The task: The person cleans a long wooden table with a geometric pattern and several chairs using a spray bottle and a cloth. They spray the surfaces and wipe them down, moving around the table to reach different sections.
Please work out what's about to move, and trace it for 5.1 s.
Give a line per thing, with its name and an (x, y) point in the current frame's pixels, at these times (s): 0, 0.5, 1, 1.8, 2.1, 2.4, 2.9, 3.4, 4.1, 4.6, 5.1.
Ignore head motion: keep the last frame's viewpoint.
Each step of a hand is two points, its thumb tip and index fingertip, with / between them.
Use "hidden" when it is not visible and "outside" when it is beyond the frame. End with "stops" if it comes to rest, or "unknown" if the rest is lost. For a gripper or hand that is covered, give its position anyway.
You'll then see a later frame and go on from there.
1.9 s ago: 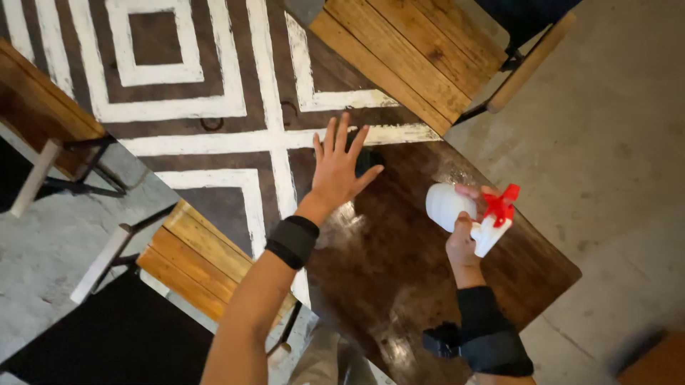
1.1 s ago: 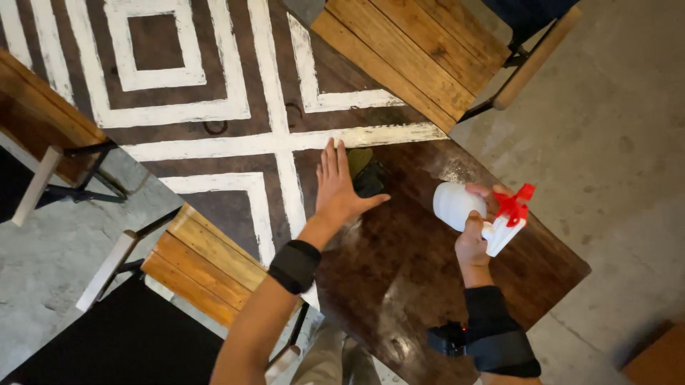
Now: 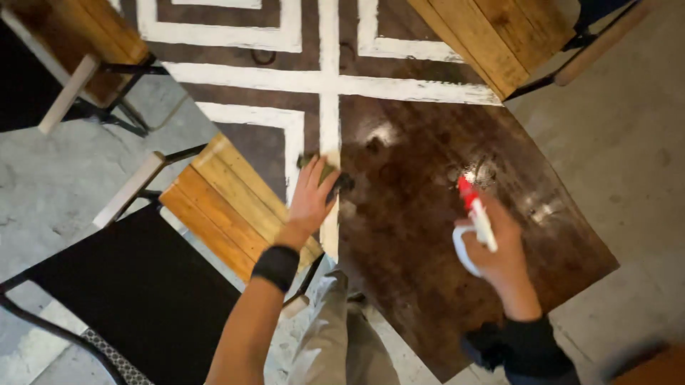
white spray bottle with red nozzle: (473, 227) (439, 270) (398, 277) (406, 242) (441, 177) (471, 115) (463, 106) (461, 114) (462, 117) (465, 113) (436, 134)
dark green cloth: (325, 176) (377, 192) (339, 221) (271, 165) (354, 150) (344, 113) (422, 66) (410, 17) (415, 20) (315, 23) (311, 157)
left hand: (335, 198)/(338, 170) (370, 206)/(388, 189) (336, 245)/(352, 225) (288, 182)/(280, 149) (365, 175)/(379, 158) (346, 134)/(363, 112) (423, 87)/(442, 69) (421, 35)/(434, 22) (430, 36)/(434, 33) (325, 52)/(341, 29) (319, 187)/(330, 161)
right hand: (471, 232)/(472, 194) (437, 278)/(432, 249) (401, 289)/(394, 258) (402, 242)/(400, 216) (448, 176)/(471, 149) (480, 113)/(497, 82) (464, 117)/(478, 75) (464, 120)/(478, 87) (462, 124)/(474, 94) (469, 115)/(481, 83) (440, 128)/(438, 88)

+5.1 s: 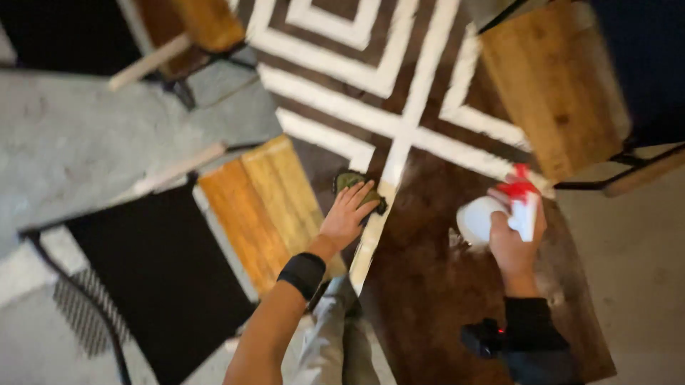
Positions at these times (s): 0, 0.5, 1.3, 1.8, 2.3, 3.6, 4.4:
white spray bottle with red nozzle: (497, 217) (417, 236) (418, 205) (481, 125) (483, 123) (477, 122) (477, 128)
dark green cloth: (360, 192) (342, 219) (361, 141) (342, 162) (414, 126) (398, 103) (292, 105)
left hand: (358, 221)/(377, 202) (344, 239)/(361, 221) (370, 151)/(372, 129) (341, 179)/(346, 145) (411, 147)/(430, 122) (394, 121)/(419, 96) (303, 127)/(294, 89)
right hand: (501, 213)/(512, 179) (420, 242)/(414, 221) (435, 183)/(443, 162) (487, 124)/(496, 98) (486, 122)/(505, 91) (478, 126)/(492, 102) (487, 132)/(494, 105)

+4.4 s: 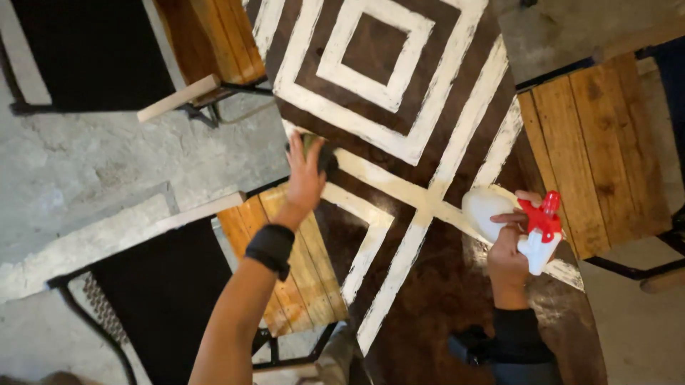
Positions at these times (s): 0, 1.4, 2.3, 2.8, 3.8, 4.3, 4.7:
white spray bottle with red nozzle: (510, 222) (498, 223) (553, 198) (556, 203) (545, 200) (524, 175) (531, 166)
dark green cloth: (316, 154) (390, 152) (425, 155) (489, 96) (389, 60) (433, 56) (390, 159)
left hand: (325, 174)/(319, 139) (387, 172)/(400, 131) (444, 176)/(446, 134) (492, 112)/(514, 82) (394, 82)/(404, 46) (421, 66)/(450, 43) (381, 169)/(402, 150)
right hand: (520, 229)/(532, 202) (496, 224)/(493, 203) (557, 194)/(579, 175) (557, 200)/(577, 180) (546, 200)/(568, 178) (528, 173)/(547, 149) (531, 162)/(548, 142)

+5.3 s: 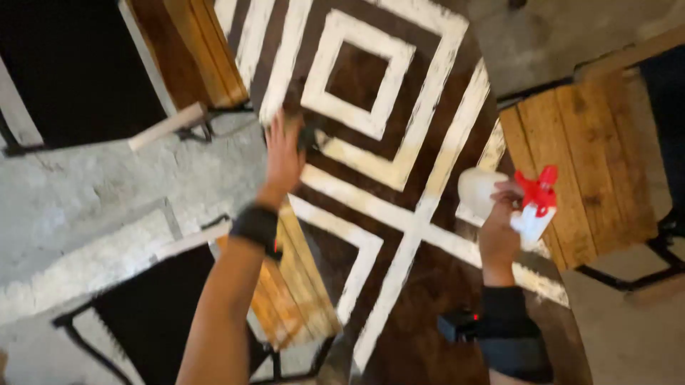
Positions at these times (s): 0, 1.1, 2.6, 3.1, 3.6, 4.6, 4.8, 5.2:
white spray bottle with red nozzle: (505, 201) (502, 241) outside outside outside outside outside outside
dark green cloth: (298, 136) (356, 259) (397, 356) (409, 244) outside outside outside outside
left hand: (304, 148)/(299, 118) (348, 278)/(365, 252) (383, 355)/(414, 356) (401, 251)/(429, 235) outside outside outside outside
right hand: (503, 198)/(500, 190) (496, 232)/(515, 217) outside outside outside outside outside outside

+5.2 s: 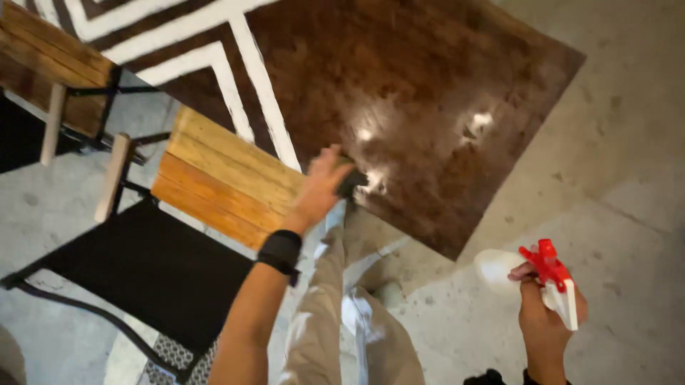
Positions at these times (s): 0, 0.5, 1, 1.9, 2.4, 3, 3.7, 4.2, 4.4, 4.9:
white spray bottle with red nozzle: (527, 279) (545, 272) (597, 293) (596, 255) (561, 252) (558, 113) (563, 115) (584, 119) (571, 105) (443, 32)
dark green cloth: (344, 175) (372, 190) (485, 187) (532, 73) (387, 72) (479, 42) (430, 94) (540, 46) (526, 53) outside
left hand: (343, 188)/(352, 165) (360, 206)/(385, 179) (469, 205)/(506, 182) (518, 95)/(549, 57) (383, 90)/(396, 52) (470, 61)/(501, 30) (425, 118)/(442, 78) (532, 76)/(568, 38) (505, 68)/(547, 49) outside
right hand: (529, 278)/(534, 254) (548, 274)/(554, 248) (596, 295)/(611, 266) (595, 260)/(602, 232) (554, 253)/(565, 222) (557, 122)/(574, 92) (562, 119)/(566, 92) (578, 126)/(586, 97) (568, 110)/(581, 81) (447, 38)/(449, 3)

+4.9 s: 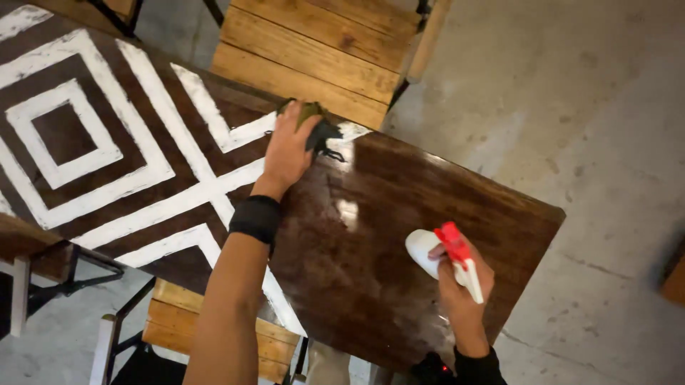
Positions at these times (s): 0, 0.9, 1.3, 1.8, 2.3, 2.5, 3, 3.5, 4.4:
white spray bottle with red nozzle: (445, 258) (417, 259) (421, 267) (496, 307) outside outside outside (613, 340) (623, 329)
dark green cloth: (311, 127) (346, 208) (297, 229) (399, 278) (456, 368) (379, 322) (469, 351) (506, 209) (541, 220)
left hand: (310, 150)/(318, 116) (334, 218)/(357, 200) (296, 247)/(303, 218) (400, 304)/(414, 270) (444, 383)/(469, 363) (375, 331)/(385, 313) (463, 364)/(486, 348) (507, 230)/(521, 201) (535, 238)/(558, 218)
right hand: (449, 260)/(448, 230) (418, 261)/(411, 230) (426, 269)/(417, 243) (498, 303)/(490, 285) outside outside outside (614, 341)/(607, 318) (621, 329)/(616, 302)

